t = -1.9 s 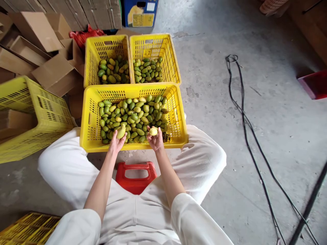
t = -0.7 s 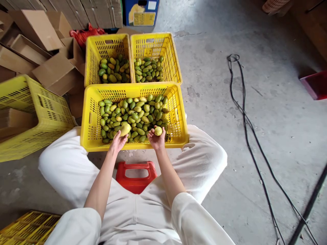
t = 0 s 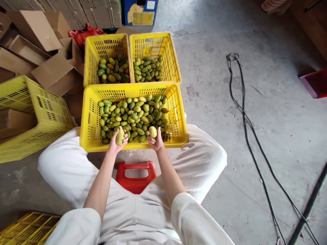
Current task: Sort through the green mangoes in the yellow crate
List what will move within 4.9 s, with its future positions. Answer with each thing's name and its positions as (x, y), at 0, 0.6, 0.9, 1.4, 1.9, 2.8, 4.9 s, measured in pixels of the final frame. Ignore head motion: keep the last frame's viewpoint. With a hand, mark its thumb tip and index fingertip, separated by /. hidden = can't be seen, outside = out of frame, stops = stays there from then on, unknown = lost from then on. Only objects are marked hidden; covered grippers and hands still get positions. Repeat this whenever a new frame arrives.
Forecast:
right hand: (156, 125)/(150, 130) (153, 126)/(150, 128) (151, 127)/(151, 126) (150, 128)/(148, 129) (160, 126)/(156, 128) (153, 127)/(153, 123) unknown

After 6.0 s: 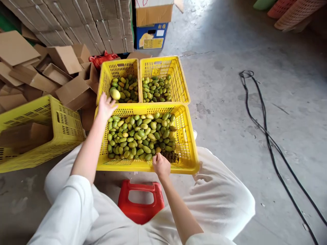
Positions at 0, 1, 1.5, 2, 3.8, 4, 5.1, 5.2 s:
large light green mango: hidden hidden hidden (117, 131) hidden (123, 138) stops
left hand: (105, 95)/(108, 96) (115, 128)/(114, 122) (114, 130)/(114, 127) (122, 134)/(117, 128) unknown
right hand: (156, 156)/(155, 159) (156, 159)/(155, 161) (169, 135)/(171, 133) (165, 131)/(168, 128) (156, 133)/(158, 130) (157, 132)/(156, 130) stops

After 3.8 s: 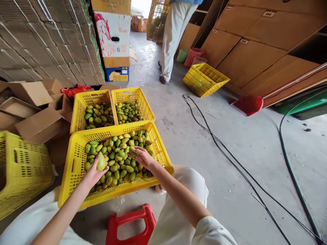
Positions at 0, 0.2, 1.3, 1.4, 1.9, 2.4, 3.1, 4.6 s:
large light green mango: hidden (103, 161) (104, 163) (103, 162) (106, 159) (100, 161) (100, 156) (101, 152)
small dark green mango: (133, 152) (133, 152) (136, 153) (134, 153) (132, 154) (136, 147) (135, 150) (135, 145)
right hand: (132, 149)/(134, 147) (133, 148)/(132, 147) (133, 148)/(130, 147) (131, 148)/(130, 148) (130, 147)/(133, 149) (136, 141)/(133, 143) (134, 145)/(136, 144) (137, 140)/(135, 141)

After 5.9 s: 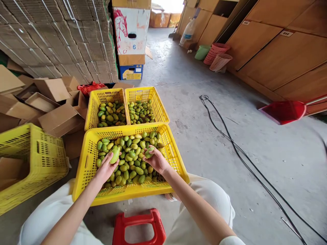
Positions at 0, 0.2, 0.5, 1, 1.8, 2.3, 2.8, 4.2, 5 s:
large light green mango: (115, 155) (113, 155) (115, 156) (114, 156) (118, 159) (122, 157) (113, 156) (117, 156) (111, 162)
left hand: (114, 152)/(116, 151) (111, 150)/(115, 151) (112, 153)/(117, 150) (111, 151)/(115, 149) (119, 161)/(120, 147) (122, 160)/(122, 151) (112, 151)/(116, 152) (115, 154)/(119, 148) (110, 152)/(113, 157)
right hand: (149, 151)/(150, 146) (148, 150)/(148, 149) (149, 147)/(146, 145) (152, 143)/(151, 146) (146, 150)/(146, 144) (147, 148)/(144, 145) (152, 145)/(149, 149) (147, 153)/(142, 143) (150, 145)/(148, 149)

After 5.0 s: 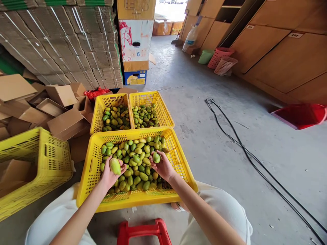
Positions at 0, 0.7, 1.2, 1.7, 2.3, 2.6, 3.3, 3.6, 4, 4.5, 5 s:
small dark green mango: (156, 158) (150, 154) (149, 156) (155, 158) (153, 155) (154, 156) (155, 160) (156, 162) (155, 162) stops
left hand: (114, 156)/(118, 162) (118, 159)/(122, 154) (120, 160)/(121, 157) (114, 155)/(115, 156) (117, 159)/(121, 155) (121, 161)/(122, 155) (119, 159)/(122, 154) (117, 157)/(121, 159) (118, 159)/(121, 157) (119, 158)/(120, 157) (121, 162)/(120, 159)
right hand: (155, 150)/(153, 154) (150, 156)/(151, 150) (151, 155)/(151, 151) (153, 155)/(153, 153) (153, 153)/(153, 150) (152, 154)/(152, 150) (154, 151)/(153, 159) (152, 154)/(152, 155) (148, 160)/(151, 157) (151, 158)/(149, 155) (150, 157)/(151, 154)

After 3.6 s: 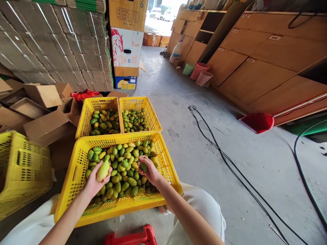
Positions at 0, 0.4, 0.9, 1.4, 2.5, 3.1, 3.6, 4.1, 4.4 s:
large light green mango: (103, 171) (107, 169) (103, 170) (103, 172) (99, 170) (105, 174) (110, 171) (103, 174) (107, 168)
small dark green mango: (144, 166) (143, 167) (140, 165) (141, 167) (138, 161) (143, 168) (137, 166) (143, 168) (139, 162)
left hand: (105, 163)/(109, 164) (105, 165)/(109, 162) (106, 164)/(108, 163) (109, 168)/(108, 165) (104, 163)/(104, 161) (112, 173)/(110, 168) (112, 167)/(112, 166) (110, 167)/(110, 168) (107, 164)/(109, 162)
right hand: (140, 159)/(140, 159) (136, 165)/(140, 162) (139, 162)/(137, 160) (139, 161)/(139, 159) (141, 160)/(140, 156) (139, 159)/(137, 160) (138, 162)/(137, 161) (139, 160)/(140, 163) (140, 160)/(139, 155)

